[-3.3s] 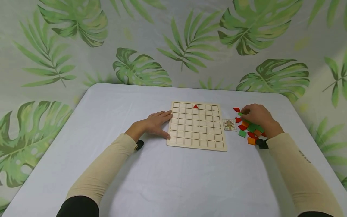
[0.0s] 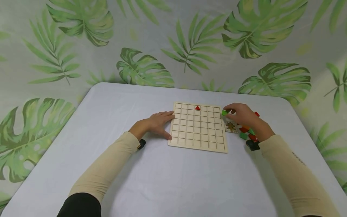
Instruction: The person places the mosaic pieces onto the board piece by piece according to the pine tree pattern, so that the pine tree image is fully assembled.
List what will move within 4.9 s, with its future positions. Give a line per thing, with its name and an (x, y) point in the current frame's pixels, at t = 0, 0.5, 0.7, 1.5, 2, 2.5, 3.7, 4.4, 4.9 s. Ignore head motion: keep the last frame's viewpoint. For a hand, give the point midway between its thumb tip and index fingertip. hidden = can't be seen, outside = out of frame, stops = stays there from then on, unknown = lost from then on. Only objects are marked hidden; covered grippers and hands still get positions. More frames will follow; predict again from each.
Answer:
light green square tile: (224, 113) (209, 114) (203, 113) (198, 113) stops
right hand: (226, 113) (211, 113) (205, 113) (199, 113) (200, 113) (200, 113) (207, 108) (256, 110) (260, 116)

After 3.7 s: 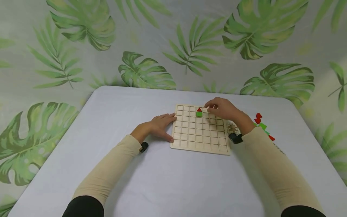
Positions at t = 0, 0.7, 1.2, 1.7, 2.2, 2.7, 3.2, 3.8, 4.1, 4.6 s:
red quarter-circle tile: (259, 115) (259, 115) (260, 117) (260, 117) (262, 117) (266, 118) (262, 115) (249, 112) (239, 112) (219, 110)
right hand: (209, 109) (258, 111) (262, 117) (263, 118) (264, 118) (269, 119) (263, 116) (250, 113) (240, 113) (221, 111)

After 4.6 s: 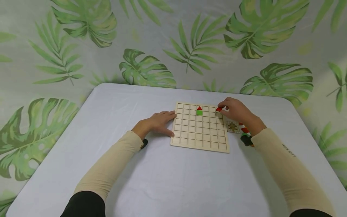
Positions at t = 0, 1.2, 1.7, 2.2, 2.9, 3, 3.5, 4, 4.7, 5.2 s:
red quarter-circle tile: (219, 109) (195, 111) stops
right hand: (221, 110) (197, 112) (196, 112) (195, 113) (195, 112) (195, 112) (195, 112) (201, 109) (238, 111) (246, 119)

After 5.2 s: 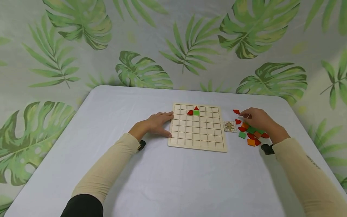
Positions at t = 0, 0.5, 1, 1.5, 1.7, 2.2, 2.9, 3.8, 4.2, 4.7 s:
right hand: (242, 118) (238, 112) (237, 113) (238, 113) (236, 114) (238, 114) stops

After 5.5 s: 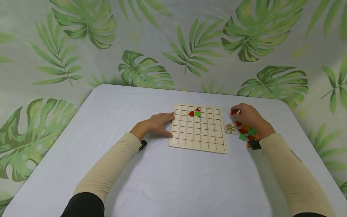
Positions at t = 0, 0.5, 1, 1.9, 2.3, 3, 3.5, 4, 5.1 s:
red quarter-circle tile: (233, 112) (221, 111) (206, 114) stops
right hand: (234, 113) (221, 111) (207, 114) (207, 114) (205, 114) (205, 113) (222, 109) (240, 117) (247, 128)

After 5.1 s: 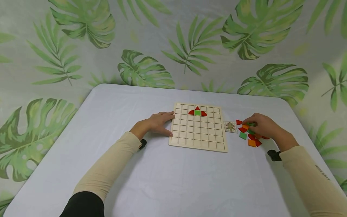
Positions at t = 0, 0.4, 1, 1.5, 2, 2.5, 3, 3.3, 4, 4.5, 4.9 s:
orange square tile: (246, 127) (245, 126) (244, 125) (244, 125) (245, 125) (248, 123) (248, 123) (244, 121) (230, 119) (210, 119) (197, 117)
right hand: (247, 126) (246, 126) (246, 126) (246, 125) (246, 125) (247, 124) (248, 123) (244, 123) (231, 120) (211, 119) (198, 118)

